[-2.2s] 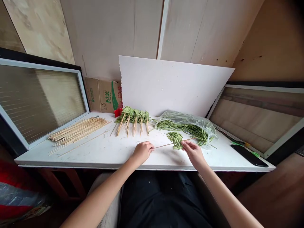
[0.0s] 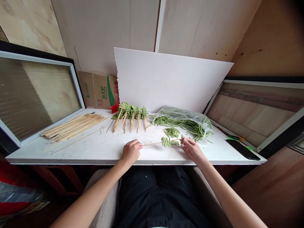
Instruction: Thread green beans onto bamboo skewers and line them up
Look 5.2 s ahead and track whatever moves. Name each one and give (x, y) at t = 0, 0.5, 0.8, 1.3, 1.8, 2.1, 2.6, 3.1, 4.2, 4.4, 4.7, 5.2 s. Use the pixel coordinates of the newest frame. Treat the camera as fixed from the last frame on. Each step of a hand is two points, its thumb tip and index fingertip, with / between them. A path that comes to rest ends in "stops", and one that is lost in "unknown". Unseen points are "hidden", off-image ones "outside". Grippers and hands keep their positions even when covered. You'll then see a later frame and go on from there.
bamboo skewer with bean pieces: (161, 142) (161, 142) (160, 142) (159, 139) (158, 139) (158, 140) (158, 139) (160, 140) (157, 136) (158, 139) stops
short green bean piece: (182, 139) (182, 138) (181, 139) (178, 136) (176, 135) (177, 135) (177, 134) hidden hidden hidden hidden hidden
right hand: (184, 139)/(181, 138) (184, 139)/(181, 138) (183, 138)/(181, 138) (179, 133)/(177, 134) (177, 133)/(176, 135) (178, 134)/(177, 135) (178, 135)/(176, 134) (171, 138)/(173, 143) (179, 138)/(178, 137) (182, 136)/(179, 136) stops

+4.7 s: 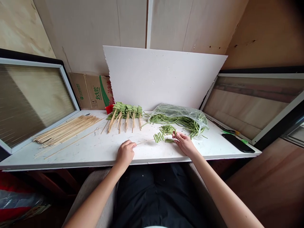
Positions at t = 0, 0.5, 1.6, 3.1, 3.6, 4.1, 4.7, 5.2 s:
short green bean piece: hidden hidden hidden (169, 141) (176, 134) stops
right hand: (177, 133)/(174, 134) (176, 134)/(172, 134) (174, 134)/(172, 137) (171, 140)/(170, 139) (174, 135)/(174, 134) (177, 132)/(174, 132) stops

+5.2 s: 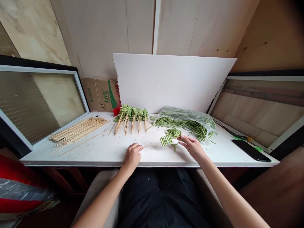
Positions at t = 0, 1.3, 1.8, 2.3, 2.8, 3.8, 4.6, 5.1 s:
short green bean piece: (174, 145) (174, 145) (176, 142) (179, 137) (180, 137) (179, 137) (178, 138) (177, 139)
right hand: (183, 136)/(180, 136) (177, 142)/(175, 141) (177, 142)/(176, 143) (182, 136)/(179, 136) (182, 136)/(178, 136) (181, 137)/(178, 137) (180, 137)/(179, 139) (177, 139)/(176, 141)

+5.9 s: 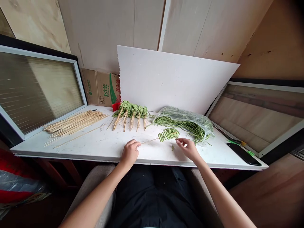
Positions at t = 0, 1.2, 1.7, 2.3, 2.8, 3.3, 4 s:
short green bean piece: (172, 148) (181, 137) (180, 137) (179, 139) (179, 138) (174, 140) hidden
right hand: (175, 141)/(175, 141) (183, 136)/(179, 136) (182, 137)/(179, 136) (181, 139)/(179, 138) (181, 137)/(179, 138) (175, 139)/(174, 142) (190, 135)/(186, 134)

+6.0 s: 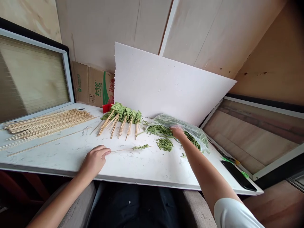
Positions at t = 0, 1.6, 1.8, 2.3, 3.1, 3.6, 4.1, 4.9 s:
bamboo skewer with bean pieces: (132, 149) (131, 149) (132, 150) (132, 150) (132, 149) (132, 149) (131, 148) (118, 148)
clear plastic bag of long beans: (180, 130) (175, 130) (176, 130) (176, 130) (176, 130) (176, 130) (173, 130) (188, 136)
left hand: (104, 153)/(111, 154) (102, 154)/(112, 153) (102, 154)/(111, 154) (103, 154)/(112, 153) (103, 154)/(111, 153) (103, 154)/(111, 153) (102, 153)/(111, 153) (92, 149)/(97, 154)
right hand: (172, 132)/(170, 130) (177, 123)/(175, 123) (174, 128)/(170, 128) unknown

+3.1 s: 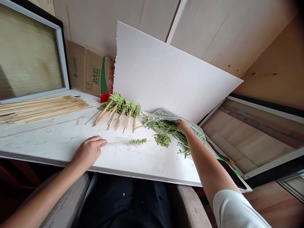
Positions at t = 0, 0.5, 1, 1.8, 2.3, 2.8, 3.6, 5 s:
bamboo skewer with bean pieces: (130, 142) (130, 142) (129, 141) (115, 140) (83, 161) (83, 161) (83, 161) hidden
clear plastic bag of long beans: (176, 126) (175, 126) (173, 126) (191, 133) stops
whole long green bean: hidden hidden hidden (175, 103) (159, 108) (123, 127) (121, 139) (114, 150)
left hand: (98, 145)/(107, 145) (99, 145)/(107, 144) (98, 144)/(108, 145) (88, 139)/(92, 144) (144, 125)/(143, 94) (145, 133)/(140, 138) (136, 146)/(138, 148) (144, 153)/(146, 153)
right hand: (179, 126)/(177, 123) (177, 127)/(173, 126) (172, 121)/(171, 121) (172, 101)/(173, 105) (151, 111)/(152, 115) (126, 127)/(126, 126) (148, 150)/(148, 148) (152, 156)/(151, 155)

